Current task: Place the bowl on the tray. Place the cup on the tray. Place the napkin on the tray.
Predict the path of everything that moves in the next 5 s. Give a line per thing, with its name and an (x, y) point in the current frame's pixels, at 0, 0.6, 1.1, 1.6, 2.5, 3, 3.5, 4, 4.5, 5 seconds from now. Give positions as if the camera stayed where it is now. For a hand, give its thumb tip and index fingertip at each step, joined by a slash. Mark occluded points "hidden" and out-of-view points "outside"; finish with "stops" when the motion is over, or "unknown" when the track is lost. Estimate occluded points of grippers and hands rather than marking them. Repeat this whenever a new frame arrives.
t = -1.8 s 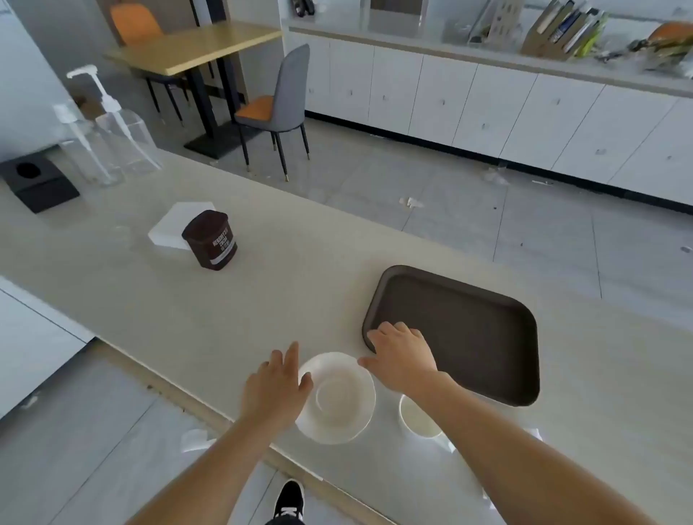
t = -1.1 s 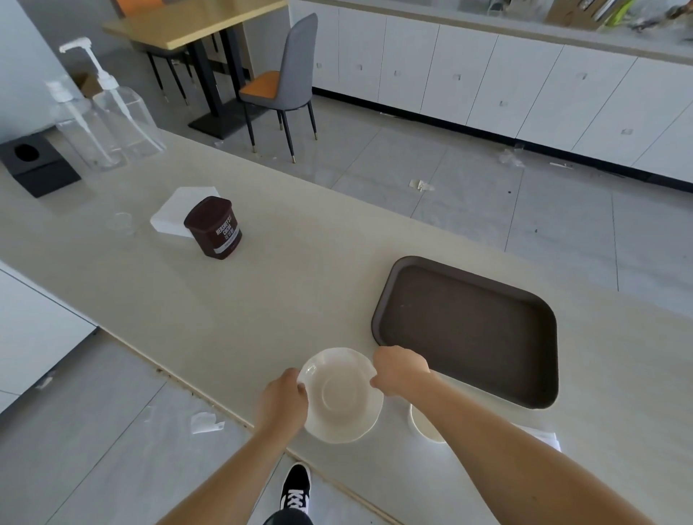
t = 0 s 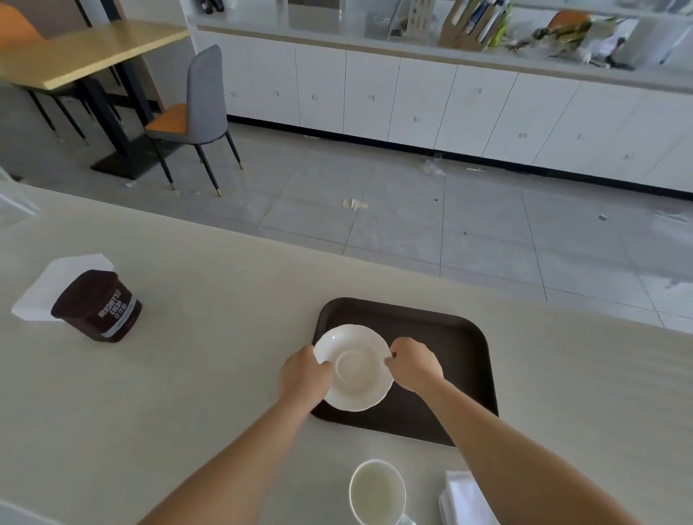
white cup with handle: (378, 495) (378, 495) (378, 495) (378, 495) (426, 377) (427, 384) stops
folded white napkin: (471, 504) (471, 504) (471, 504) (471, 504) (471, 504) (471, 504) (471, 504) (471, 504) outside (502, 495)
left hand: (321, 364)/(317, 366) (328, 358)/(325, 351) (291, 387)/(285, 363) (277, 422)/(267, 392) (275, 423)/(266, 393) (274, 424)/(266, 393) (276, 423)/(267, 392) (273, 424)/(265, 393) (291, 418)/(266, 393) (292, 418)/(267, 393)
right hand: (390, 357)/(391, 363) (391, 355)/(389, 355) (396, 368)/(399, 363) outside/(422, 517) (457, 392)/(450, 393) (470, 404)/(474, 376) (530, 476)/(517, 457) (505, 505)/(525, 492) (489, 511)/(512, 508) (515, 471)/(527, 476)

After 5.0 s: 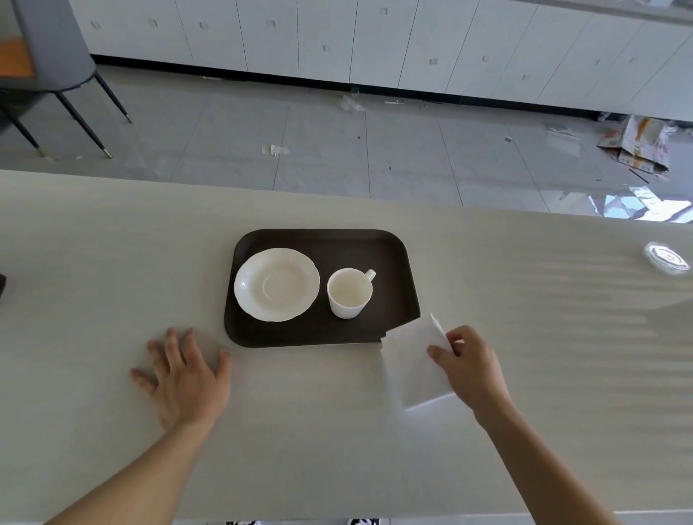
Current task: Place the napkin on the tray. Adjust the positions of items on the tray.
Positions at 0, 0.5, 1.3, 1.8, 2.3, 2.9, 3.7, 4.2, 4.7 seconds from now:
white shallow bowl: (276, 285) (276, 285) (276, 285) (276, 285) (276, 285) (278, 285) (276, 259) (270, 256) (269, 256)
folded white napkin: (418, 363) (411, 297) (395, 306) stops
right hand: (432, 347)/(442, 347) (428, 287)/(437, 284) (424, 298)/(440, 283) (379, 250)/(378, 244) (312, 251)/(318, 250) (308, 260)/(307, 263) (312, 251)/(314, 251) (307, 259)/(310, 253) (306, 261)/(309, 253)

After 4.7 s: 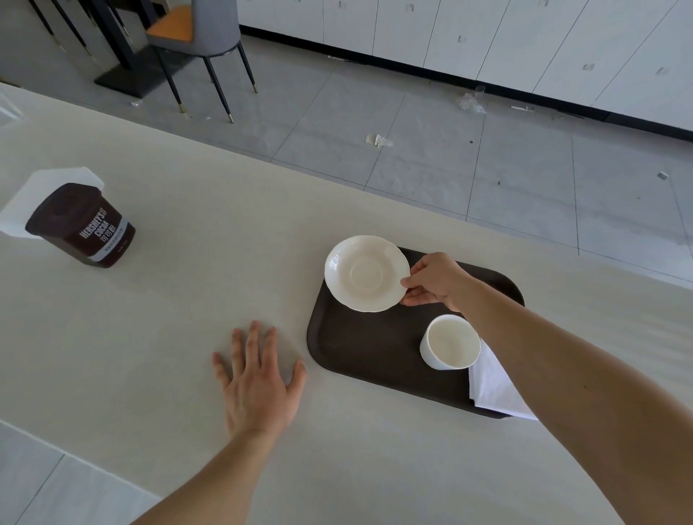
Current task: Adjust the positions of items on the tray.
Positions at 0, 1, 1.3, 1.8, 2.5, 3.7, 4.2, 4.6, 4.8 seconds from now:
white cup with handle: (450, 342) (450, 342) (451, 342) (450, 339) (449, 293) (438, 284) stops
right hand: (404, 287)/(409, 279) (503, 313)/(469, 306) (479, 329)/(471, 325) (480, 324)/(474, 329) (470, 309)/(471, 319) (428, 304)/(434, 320) (429, 303)/(434, 319) (426, 304)/(434, 317) (450, 309)/(452, 317)

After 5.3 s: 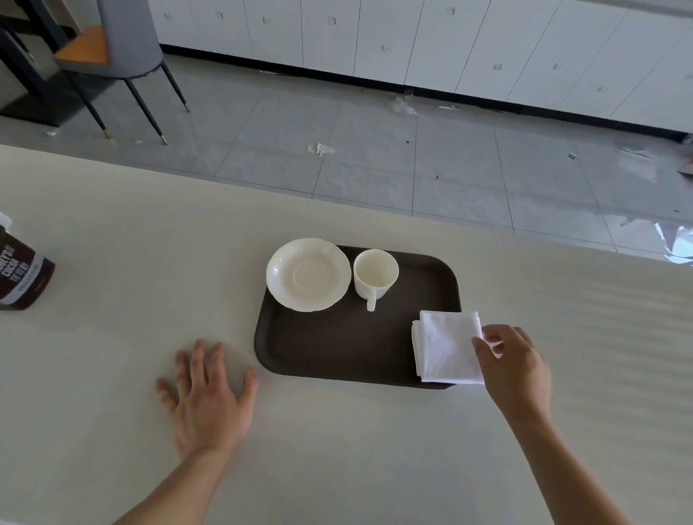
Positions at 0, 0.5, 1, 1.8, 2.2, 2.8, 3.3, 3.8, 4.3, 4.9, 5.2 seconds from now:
folded white napkin: (448, 347) (446, 343) (424, 306) (421, 304) (420, 300) (419, 291) stops
left hand: (248, 374)/(216, 351) (248, 375)/(215, 351) (248, 376)/(216, 352) (249, 375)/(218, 352) (248, 376)/(216, 352) (249, 375)/(216, 353) (251, 374)/(217, 350) (252, 375)/(219, 351) (252, 375)/(219, 351) (270, 386)/(262, 362) (432, 347)/(416, 306)
right hand: (480, 340)/(484, 333) (469, 348)/(477, 353) (437, 315)/(449, 313) (409, 341)/(410, 310) (419, 329)/(407, 311) (417, 322)/(408, 300) (397, 315)/(404, 276) (400, 313)/(411, 272) (394, 313)/(398, 272) (426, 316)/(443, 283) (435, 314)/(450, 284)

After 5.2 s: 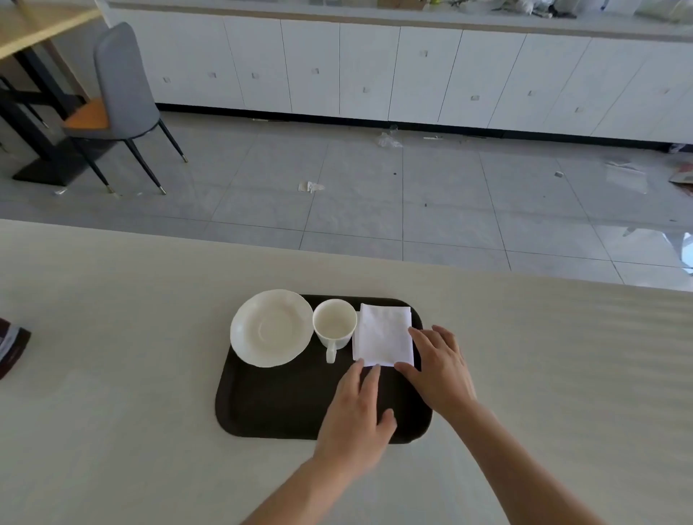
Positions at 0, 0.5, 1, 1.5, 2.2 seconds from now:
left hand: (388, 401)/(373, 357) (402, 382)/(371, 340) (400, 383)/(383, 340) (397, 393)/(377, 347) (376, 399)/(368, 357)
right hand: (398, 361)/(414, 327) (401, 358)/(412, 326) (393, 341)/(405, 309) (391, 348)/(401, 314) (405, 343)/(407, 318)

